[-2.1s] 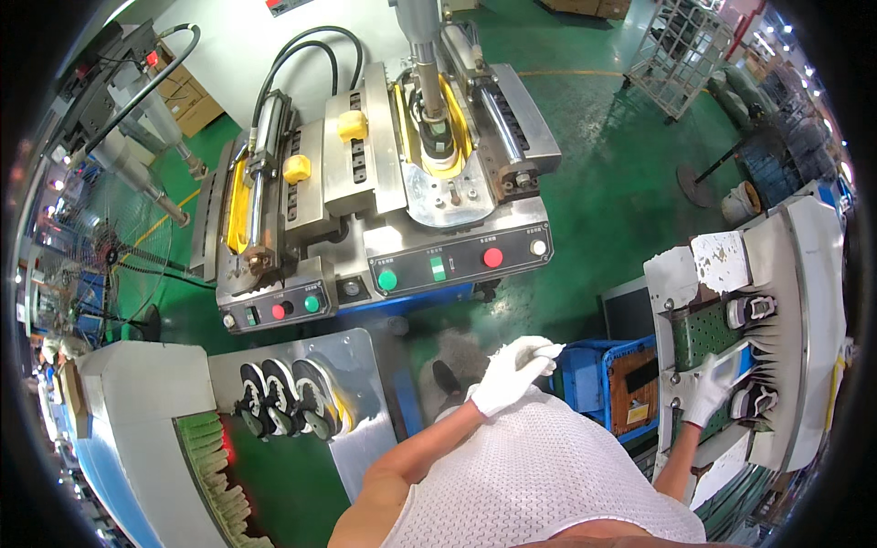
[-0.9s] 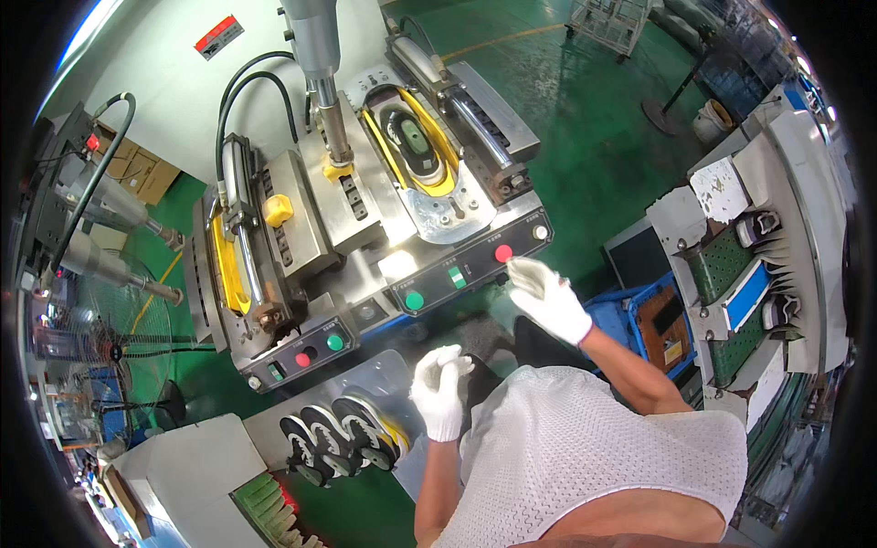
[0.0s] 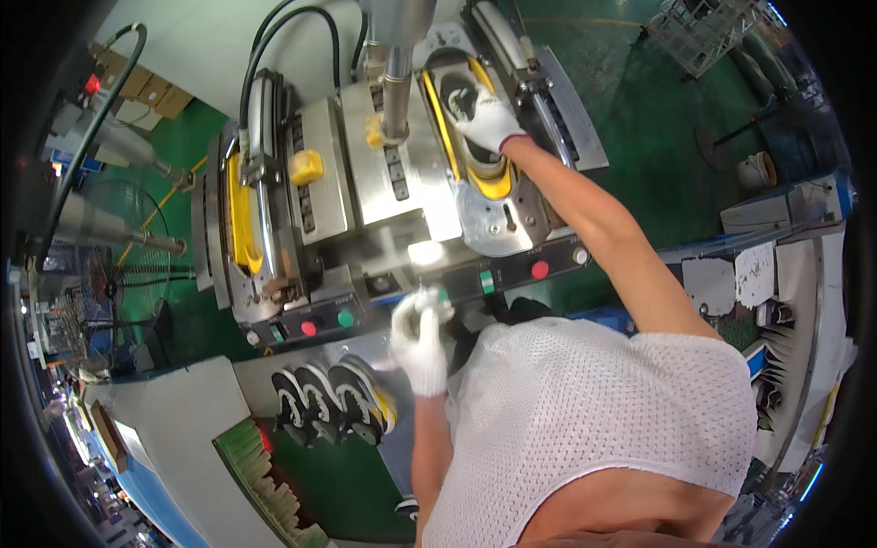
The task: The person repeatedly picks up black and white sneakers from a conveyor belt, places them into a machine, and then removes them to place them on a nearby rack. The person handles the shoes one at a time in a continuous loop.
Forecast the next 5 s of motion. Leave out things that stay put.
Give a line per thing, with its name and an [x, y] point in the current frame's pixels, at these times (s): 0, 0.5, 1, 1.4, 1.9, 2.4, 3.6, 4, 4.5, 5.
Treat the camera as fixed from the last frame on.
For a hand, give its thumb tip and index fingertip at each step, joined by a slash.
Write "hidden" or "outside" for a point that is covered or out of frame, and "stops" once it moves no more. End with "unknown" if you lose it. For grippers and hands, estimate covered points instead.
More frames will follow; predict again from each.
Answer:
black and white sneaker with yellow heel: [473, 129] [474, 119] [474, 119] [474, 119] [474, 119] [468, 122] [448, 347] [378, 366] [393, 372] [393, 372]
small white glue bottle: [426, 306] [405, 240] [427, 165] [421, 154] [423, 154] [416, 199] [325, 435] [302, 443] [290, 418] hidden
yellow rubber mold liner: [493, 189] [495, 168] [494, 178] [490, 177] [496, 171] [493, 190] stops
left hand: [428, 307]/[420, 292] [403, 250]/[397, 232] [428, 165]/[422, 163] [427, 147]/[418, 151] [423, 156]/[412, 152] [418, 202]/[406, 192] [335, 440]/[321, 427] [308, 451]/[299, 436] [302, 424]/[267, 393] [321, 426]/[289, 406]
right hand: [461, 118]/[479, 87] [442, 146]/[451, 140] [451, 147]/[450, 143] [449, 160]/[447, 152] [440, 162]/[446, 147] [458, 129]/[486, 98] [454, 331]/[452, 323] [371, 388]/[374, 360] [283, 441]/[283, 400] unknown

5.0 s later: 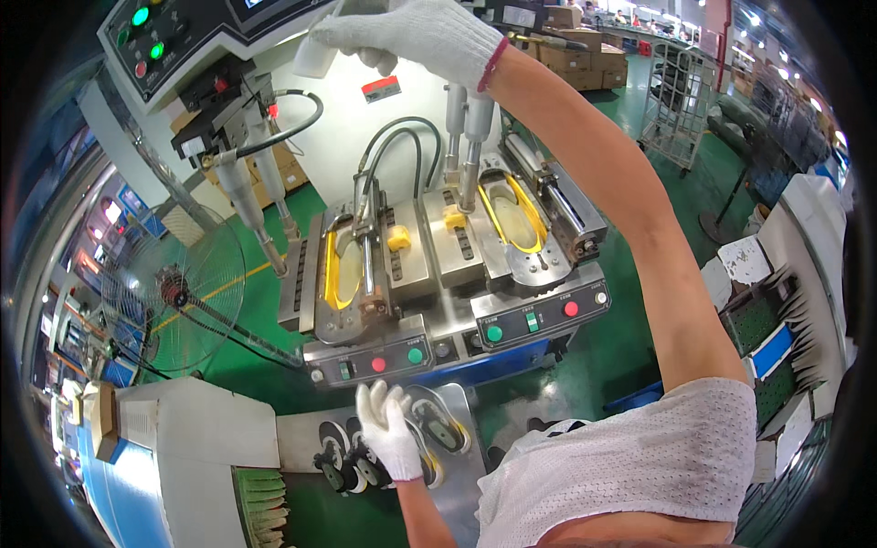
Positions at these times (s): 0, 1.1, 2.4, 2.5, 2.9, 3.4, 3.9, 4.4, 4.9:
small white glue bottle: [317, 52] hidden [472, 340] [463, 343] [460, 328] [467, 289] [490, 234] stops
yellow rubber mold liner: [529, 247] [529, 247] [529, 247] [529, 247] [530, 258] [528, 263] [518, 267] [508, 270] [505, 272]
left hand: [392, 401]/[364, 384] [435, 421]/[417, 406] [465, 341]/[461, 332] [459, 342]/[454, 334] [466, 327]/[459, 324] [469, 290]/[467, 284] [493, 234]/[486, 236] [484, 228]/[483, 228] [487, 225]/[486, 224]
right hand: [324, 34]/[335, 46] [438, 74]/[452, 65] [505, 267]/[500, 262] [511, 236]/[513, 229] [497, 242]/[504, 244] [511, 245]/[514, 247] [511, 243]/[510, 245] [503, 247]/[502, 249] [499, 246]/[498, 251]

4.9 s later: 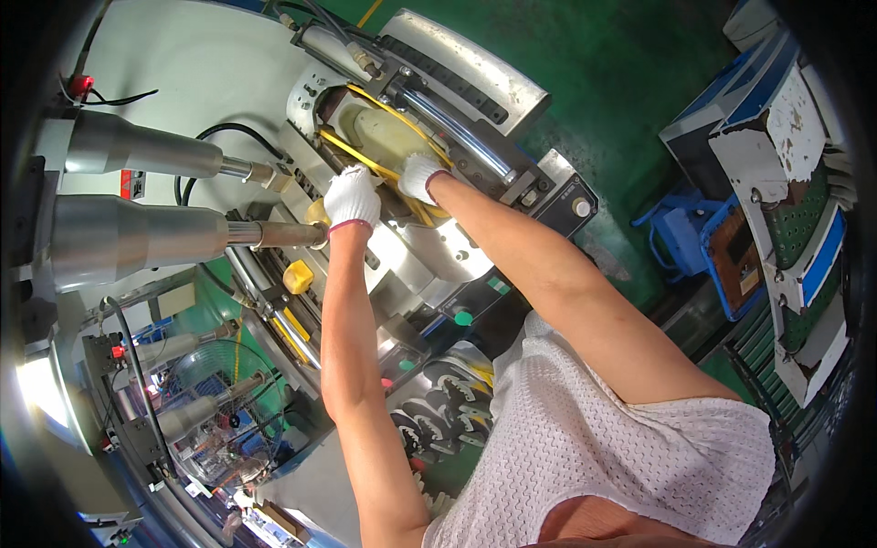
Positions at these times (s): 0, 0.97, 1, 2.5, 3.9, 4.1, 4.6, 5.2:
small white glue bottle: [371, 182] hidden hidden hidden [389, 195] stops
left hand: [364, 183]/[363, 179] [373, 192]/[372, 184] [374, 190]/[373, 184] [376, 196]/[374, 187] [384, 197]/[383, 194] [386, 200]/[383, 197] [390, 197]/[387, 197] [385, 193]/[377, 194]
right hand: [400, 177]/[406, 176] [409, 196]/[413, 187] [411, 197]/[415, 189] [413, 199]/[415, 181] stops

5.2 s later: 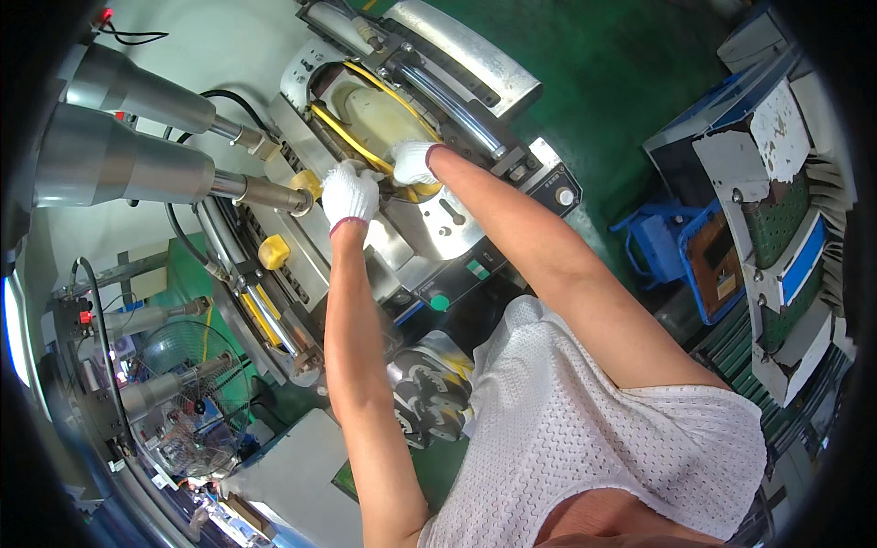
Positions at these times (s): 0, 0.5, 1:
small white glue bottle: [370, 177] [352, 191] [413, 406]
yellow rubber mold liner: [423, 189] [423, 189] [429, 147]
left hand: [370, 171]/[362, 172] [351, 193]/[342, 190] [410, 412]/[401, 403]
right hand: [402, 181]/[400, 171] [393, 186]/[391, 168] [353, 153]/[381, 151]

